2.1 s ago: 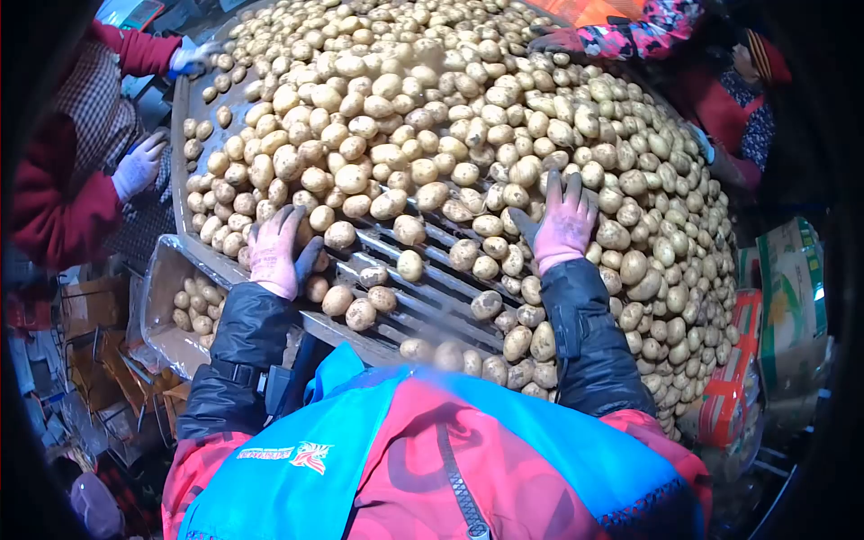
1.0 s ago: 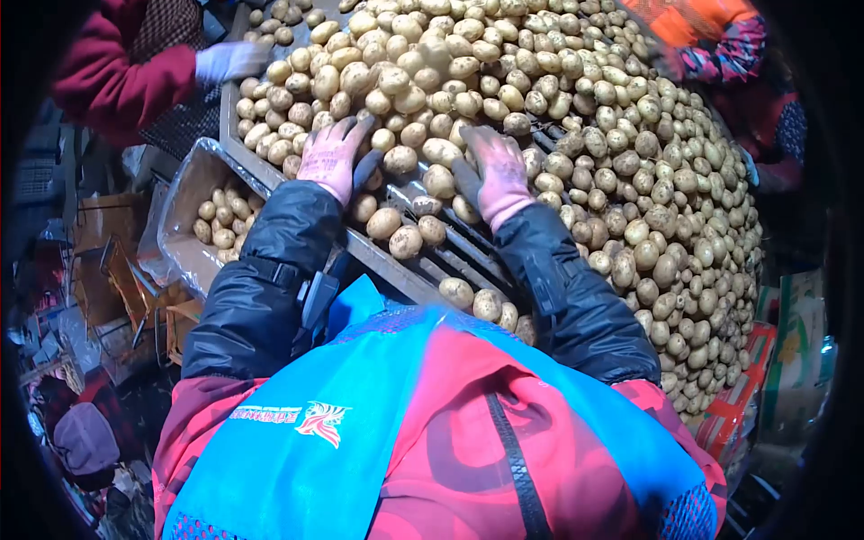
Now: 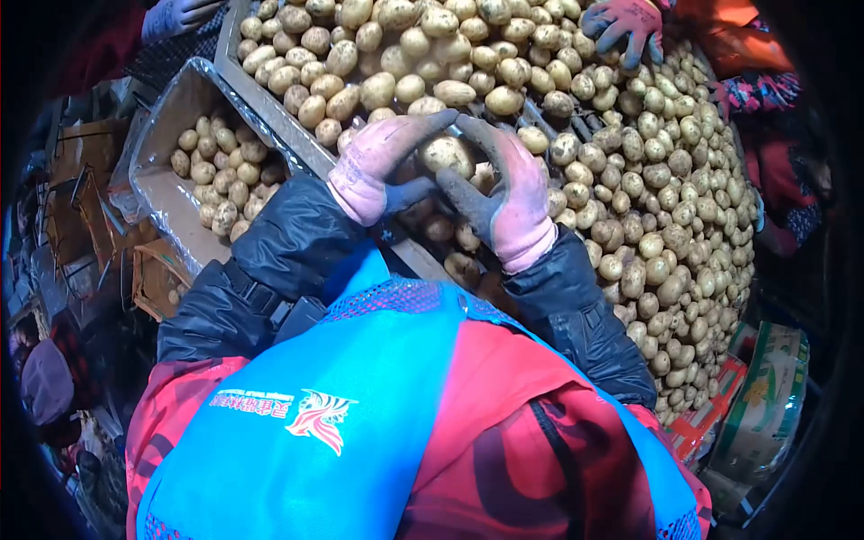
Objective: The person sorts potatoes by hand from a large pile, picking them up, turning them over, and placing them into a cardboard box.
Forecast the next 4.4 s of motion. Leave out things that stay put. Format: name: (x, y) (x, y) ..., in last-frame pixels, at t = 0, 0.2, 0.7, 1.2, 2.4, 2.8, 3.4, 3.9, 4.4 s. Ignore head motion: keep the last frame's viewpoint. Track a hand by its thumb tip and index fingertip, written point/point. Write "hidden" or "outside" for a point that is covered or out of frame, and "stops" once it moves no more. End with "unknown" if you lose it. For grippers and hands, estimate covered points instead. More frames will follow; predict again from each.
large oval pale potato: (447, 157) (445, 177) (418, 199) (175, 345) hidden hidden hidden hidden hidden
left hand: (429, 183)/(448, 115) (431, 202)/(447, 142) (409, 229)/(404, 171) (195, 345)/(165, 343) (428, 203)/(437, 149) (415, 132)/(414, 83) (419, 135)/(426, 90) (506, 259)/(525, 240) (544, 264)/(560, 255)
right hand: (442, 172)/(465, 121) (427, 205)/(465, 136) (429, 185)/(420, 180) (429, 204)/(419, 181) (460, 249)/(470, 196) (587, 170)/(606, 150) (594, 191)/(621, 173) (579, 206)/(597, 173) (578, 208)/(594, 192)

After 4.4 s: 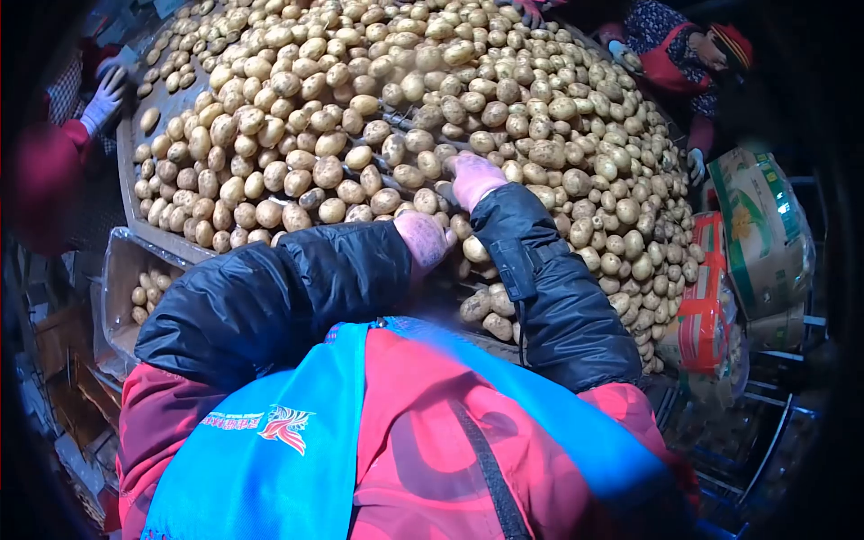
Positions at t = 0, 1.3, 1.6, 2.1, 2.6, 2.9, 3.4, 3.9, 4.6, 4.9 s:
handful of small potatoes: hidden (360, 244) (348, 233) (351, 238) (355, 243) (354, 269) (355, 269) (359, 273) (357, 271) (353, 266)
left hand: (430, 250)/(442, 235) (352, 252)/(367, 228) (337, 228)/(356, 214) (345, 241)/(347, 237) (347, 216)/(376, 214) (339, 224)/(380, 233) (340, 222)/(380, 236) (344, 227)/(384, 241) (346, 227)/(384, 235) (337, 223)/(380, 229)
right hand: (438, 188)/(448, 167) (455, 136)/(438, 118) (451, 136)/(435, 125) (438, 141)/(435, 123) (404, 186)/(401, 153) (377, 266)/(367, 227) (422, 228)/(429, 183) (433, 240)/(438, 211) (437, 201)/(436, 174) (452, 189)/(451, 170)

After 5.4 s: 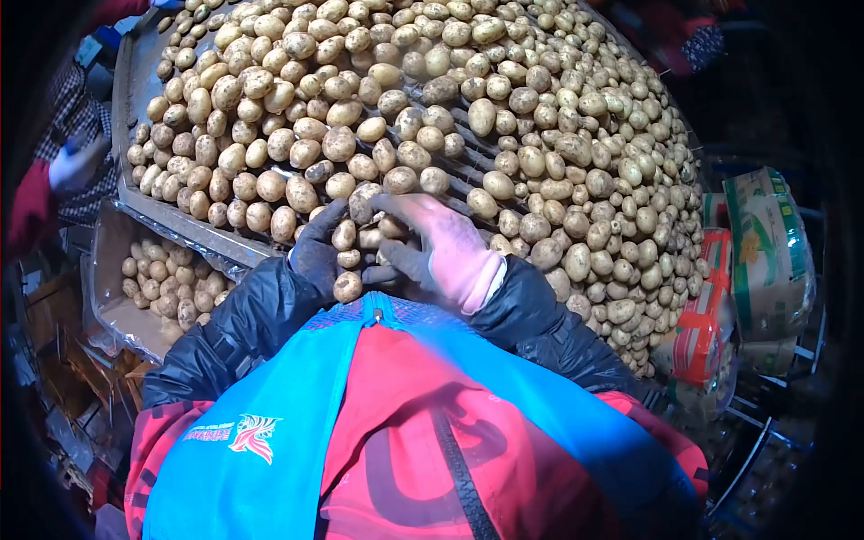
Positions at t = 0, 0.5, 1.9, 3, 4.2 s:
handful of small potatoes: (356, 239) (363, 242) (355, 242) (254, 276) (81, 337)
left hand: (340, 197)/(387, 198) (337, 194)/(388, 202) (324, 197)/(374, 198) (157, 239)/(171, 226) (74, 359)/(77, 348)
right hand: (394, 233)/(395, 193) (490, 141)/(518, 131) (444, 232)/(439, 216) (301, 238)/(291, 244) (290, 193)/(279, 162)

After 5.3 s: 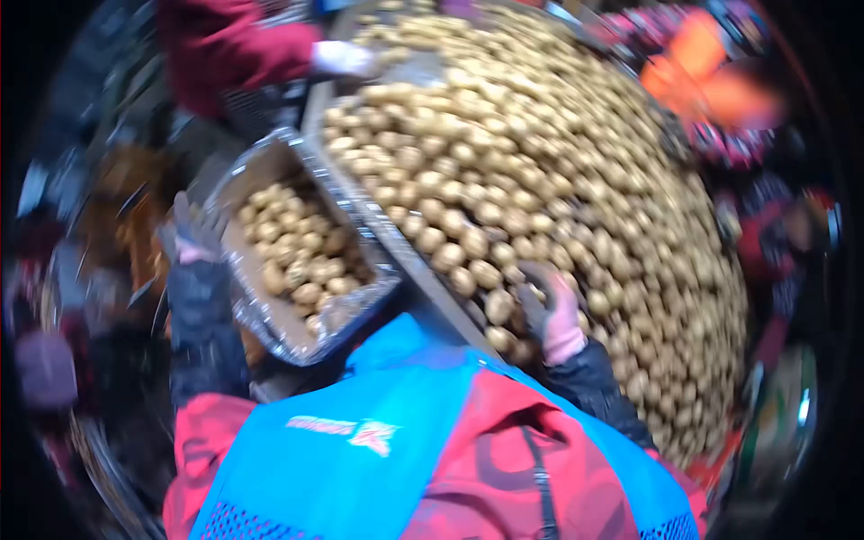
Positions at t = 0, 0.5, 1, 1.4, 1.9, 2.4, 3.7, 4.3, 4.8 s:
handful of a few small potatoes: hidden hidden hidden hidden hidden (524, 329) (511, 311) (486, 295) (253, 223)
left hand: (196, 205)/(203, 196) (481, 320)/(501, 276) (475, 238)/(486, 216) (492, 252)/(508, 228) (499, 290)/(512, 277) (532, 306)/(544, 306) (516, 294)/(536, 299) (475, 262)/(507, 277) (255, 217)/(250, 204)
right hand: (520, 293)/(528, 270) (523, 359)/(549, 315) (491, 235)/(490, 201) (616, 317)/(619, 318) (613, 313)/(611, 311) (583, 311)/(588, 292) (554, 271)/(560, 241) (517, 272)/(516, 243) (541, 227)/(551, 199)

